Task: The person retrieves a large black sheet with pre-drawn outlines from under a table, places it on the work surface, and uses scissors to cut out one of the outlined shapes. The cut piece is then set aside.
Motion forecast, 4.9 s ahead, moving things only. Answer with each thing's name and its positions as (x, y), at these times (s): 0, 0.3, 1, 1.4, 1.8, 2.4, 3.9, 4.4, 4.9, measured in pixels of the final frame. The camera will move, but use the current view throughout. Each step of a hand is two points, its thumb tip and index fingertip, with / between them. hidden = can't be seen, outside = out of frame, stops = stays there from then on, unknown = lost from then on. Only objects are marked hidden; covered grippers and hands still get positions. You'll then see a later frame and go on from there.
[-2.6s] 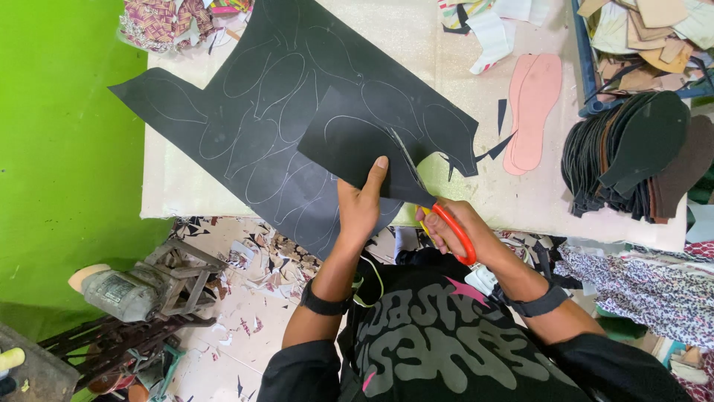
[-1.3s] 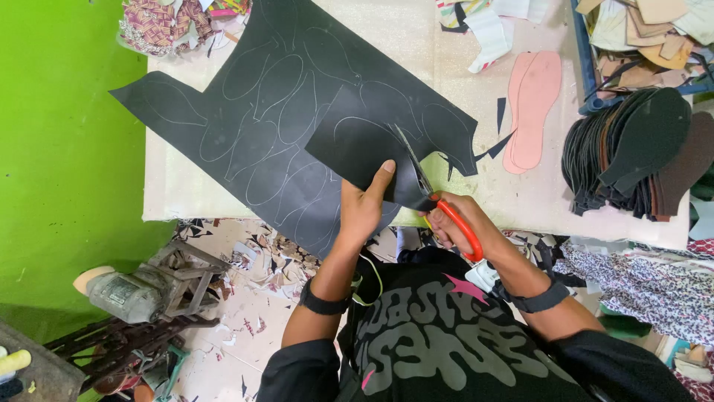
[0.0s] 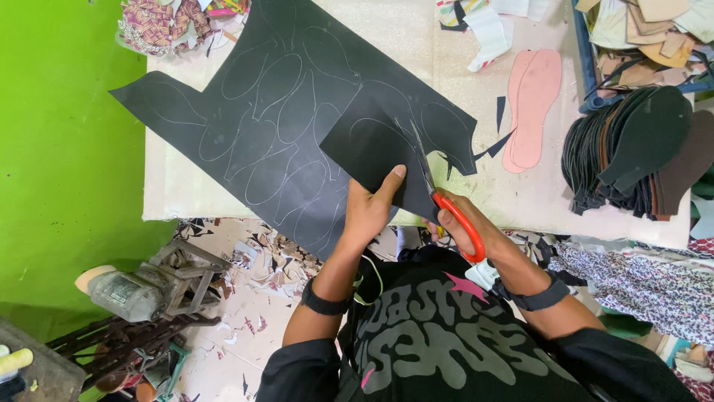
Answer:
small black piece with one outline: (377, 150) (377, 150) (371, 151) (371, 151) (372, 153) (372, 154) (374, 158) (371, 160) (350, 158)
left hand: (401, 170)/(399, 164) (402, 171)/(397, 160) (395, 163)/(393, 158) (394, 165)/(393, 160) (395, 164)/(392, 160) (396, 167)/(393, 163) (397, 171)/(391, 161) (389, 173)/(387, 159) (366, 165)/(358, 150)
right hand: (447, 217)/(426, 217) (442, 213)/(431, 222) (440, 216)/(424, 219) (444, 219)/(421, 218) (444, 221)/(430, 221) (443, 219)/(433, 219) (453, 220)/(432, 219) (463, 221)/(420, 217) (444, 230)/(436, 225)

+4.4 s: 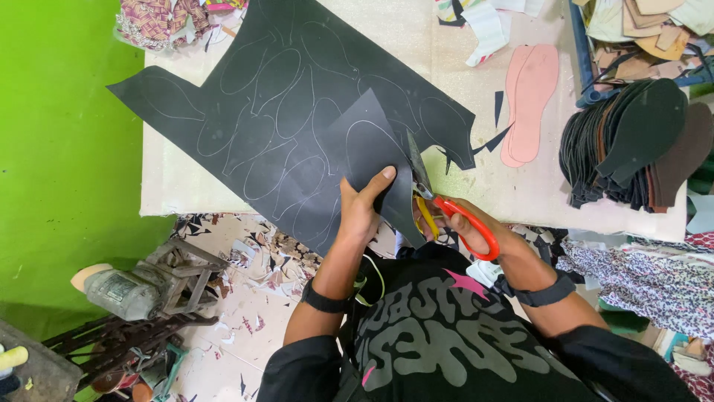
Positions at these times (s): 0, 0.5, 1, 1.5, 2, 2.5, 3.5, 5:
scissors with orange and yellow handles: (430, 197) (435, 207) (462, 183) (471, 171) (475, 171) (469, 193) (431, 211) (430, 205)
small black piece with one outline: (370, 159) (349, 156) (343, 157) (342, 158) (350, 154) (368, 149) (379, 165) (383, 165)
left hand: (389, 171)/(387, 158) (365, 163)/(357, 148) (358, 162)/(347, 146) (357, 165)/(345, 150) (364, 164)/(353, 149) (383, 165)/(372, 149) (399, 174)/(396, 167) (402, 176)/(400, 172)
right hand: (462, 220)/(417, 217) (441, 231)/(433, 225) (469, 199)/(449, 195) (489, 193)/(455, 200) (512, 201)/(454, 205) (492, 230)/(448, 216) (453, 248)/(424, 226) (441, 247)/(428, 227)

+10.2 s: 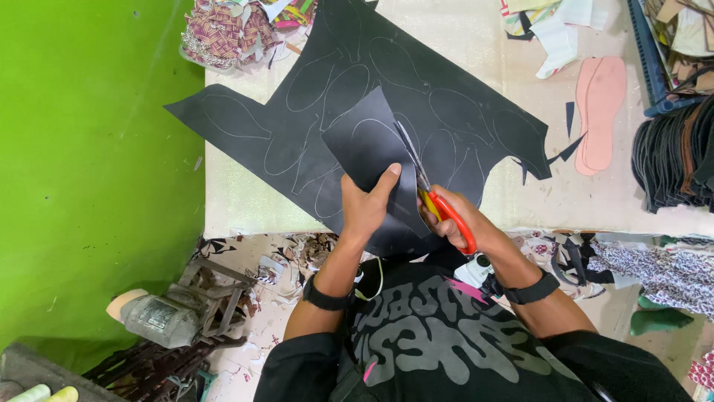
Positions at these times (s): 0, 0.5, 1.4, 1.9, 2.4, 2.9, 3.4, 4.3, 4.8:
scissors with orange and yellow handles: (426, 189) (427, 190) (429, 191) (426, 191) (428, 190) (430, 190) (434, 193) (449, 195) (452, 194)
small black piece with one outline: (376, 159) (377, 163) (382, 169) (381, 173) (384, 175) (387, 178) (394, 181) (410, 188) (413, 186)
left hand: (395, 168)/(393, 165) (395, 170)/(394, 173) (398, 179)/(399, 179) (398, 182)/(399, 185) (400, 184)/(399, 186) (403, 187)/(402, 184) (408, 191)/(405, 190) (420, 196)/(411, 192) (426, 198)/(419, 193)
right hand: (446, 228)/(422, 208) (438, 227)/(421, 209) (433, 205)/(422, 212) (446, 228)/(419, 209) (442, 226)/(422, 210) (447, 228)/(423, 213) (452, 228)/(427, 215) (461, 231)/(440, 215) (463, 225)/(444, 216)

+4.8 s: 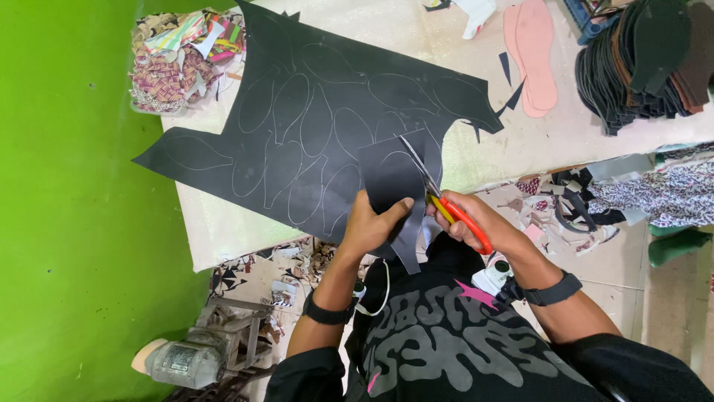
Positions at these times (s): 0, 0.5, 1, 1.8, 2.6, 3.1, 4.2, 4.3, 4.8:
scissors with orange and yellow handles: (435, 193) (438, 193) (443, 188) (442, 182) (443, 180) (443, 181) (469, 157) (473, 151) (462, 166)
small black piece with one outline: (395, 190) (397, 195) (399, 196) (391, 193) (388, 184) (391, 179) (411, 124) (423, 127) (407, 125)
left hand: (409, 201)/(402, 196) (409, 204)/(406, 201) (409, 208)/(406, 202) (399, 206)/(396, 194) (393, 199)/(393, 184) (393, 196)/(373, 176) (345, 154)/(385, 146) (344, 169)/(410, 154) (443, 128)/(436, 118)
right hand: (447, 225)/(431, 216) (449, 197)/(443, 219) (452, 200)/(443, 211) (451, 205)/(442, 205) (464, 212)/(441, 200) (467, 213)/(440, 199) (475, 178)/(450, 178) (472, 169)/(452, 173) (453, 187)/(445, 187)

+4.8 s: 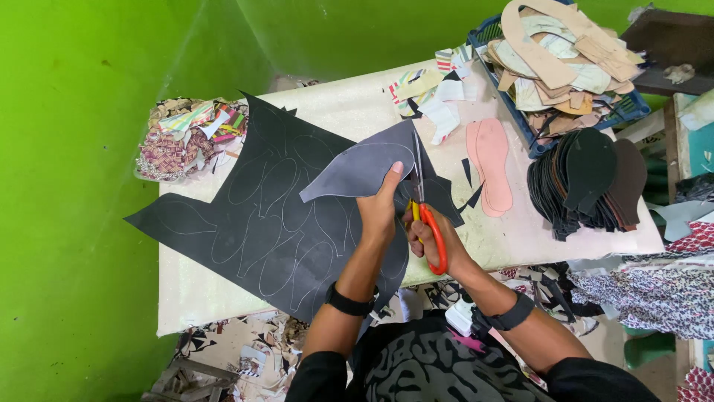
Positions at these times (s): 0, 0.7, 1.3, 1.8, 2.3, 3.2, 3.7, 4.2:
scissors with orange and yellow handles: (419, 201) (431, 193) (439, 194) (440, 196) (444, 199) stops
left hand: (398, 167)/(391, 160) (406, 161)/(396, 160) (409, 162)/(399, 160) (411, 166)/(402, 165) (411, 173)/(401, 168) (412, 179)/(394, 169) (416, 182)/(405, 181) (412, 185)/(396, 178)
right hand: (415, 220)/(407, 222) (439, 217)/(419, 216) (448, 216)/(428, 218) (446, 220)/(429, 219) (450, 224)/(439, 223) (461, 226)/(438, 225) stops

